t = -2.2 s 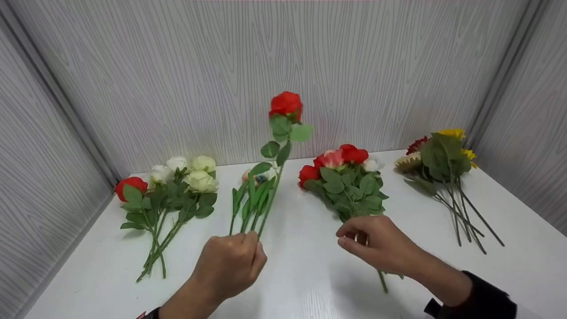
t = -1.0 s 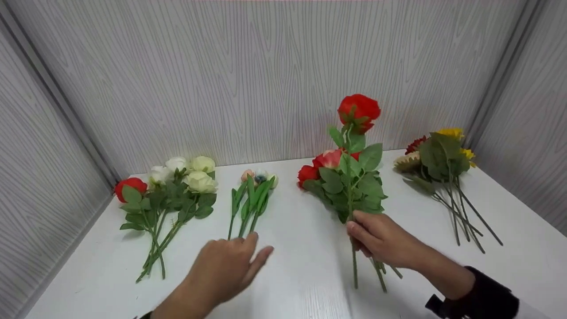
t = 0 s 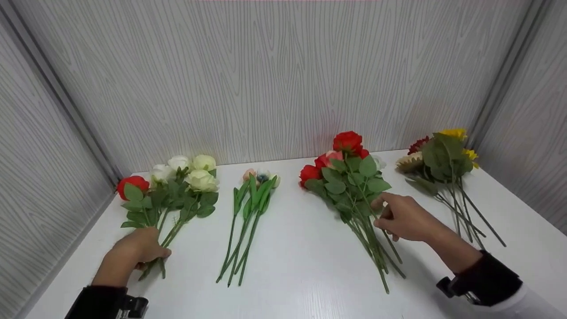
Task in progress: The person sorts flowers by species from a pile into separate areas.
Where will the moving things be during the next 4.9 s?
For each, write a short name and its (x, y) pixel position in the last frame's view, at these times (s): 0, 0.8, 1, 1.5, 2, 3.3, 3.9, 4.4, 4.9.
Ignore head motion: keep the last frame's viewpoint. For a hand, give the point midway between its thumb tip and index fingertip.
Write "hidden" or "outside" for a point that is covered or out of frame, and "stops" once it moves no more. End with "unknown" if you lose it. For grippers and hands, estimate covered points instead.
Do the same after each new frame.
red rose: (145, 220) (151, 204) (157, 188) (209, 166) (296, 201) (360, 224) (358, 180) (369, 188) (375, 195)
left hand: (160, 248) (158, 220) (162, 213) (202, 215) (263, 261) (299, 307) (250, 238) (185, 218) (157, 251)
right hand: (369, 212) (363, 226) (363, 225) (352, 223) (333, 245) (321, 277) (348, 221) (367, 210) (372, 218)

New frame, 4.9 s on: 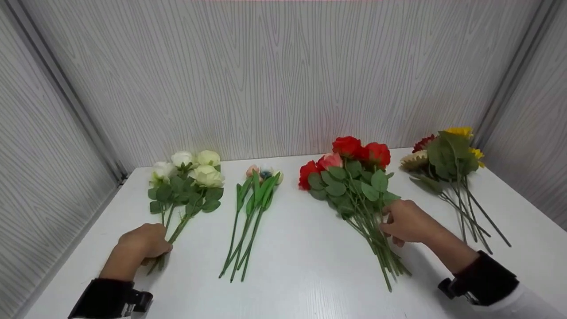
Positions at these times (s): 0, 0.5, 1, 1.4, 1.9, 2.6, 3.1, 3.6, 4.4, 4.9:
white rose: (162, 206) (155, 184) (201, 160) (262, 176) (359, 217) (361, 192) (384, 173) (380, 186) stops
cream rose: (190, 199) (190, 199) (190, 199) (190, 199) (190, 199) (190, 199) (190, 199) (190, 199) (190, 187) (217, 157)
left hand: (160, 245) (165, 212) (201, 209) (247, 234) (298, 296) (273, 251) (203, 210) (162, 234) (178, 217) (198, 207)
right hand: (376, 216) (374, 214) (376, 213) (358, 218) (322, 272) (339, 242) (369, 210) (381, 209) (376, 222) (368, 215)

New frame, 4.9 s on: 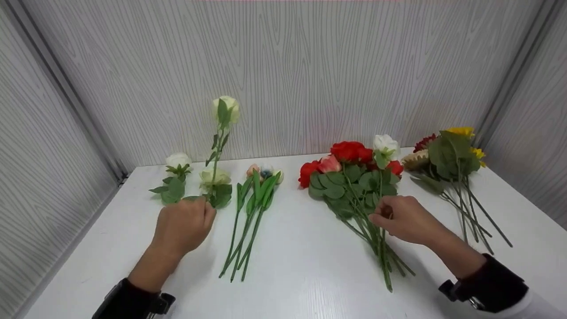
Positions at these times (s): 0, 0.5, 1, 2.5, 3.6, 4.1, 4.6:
cream rose: (216, 161) (288, 174) (367, 217) (371, 178) (369, 184) stops
cream rose: (209, 199) (209, 199) (209, 199) (209, 199) (194, 194) (239, 185) (303, 194)
left hand: (198, 209) (251, 238) (299, 302) (212, 221) (186, 222) (222, 224) (267, 258)
right hand: (368, 216) (346, 235) (323, 273) (370, 216) (370, 218) (358, 218) (340, 240)

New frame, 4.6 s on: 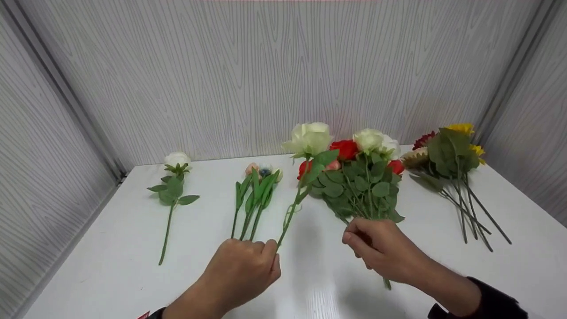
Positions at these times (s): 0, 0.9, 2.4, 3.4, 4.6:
cream rose: (299, 193) (358, 218) (383, 192) stops
white rose: (173, 198) (173, 198) (173, 198) (175, 201) (283, 178)
left hand: (265, 257) (291, 293) (174, 215) (172, 239) (254, 251)
right hand: (339, 238) (338, 235) (386, 206) (384, 210) (344, 237)

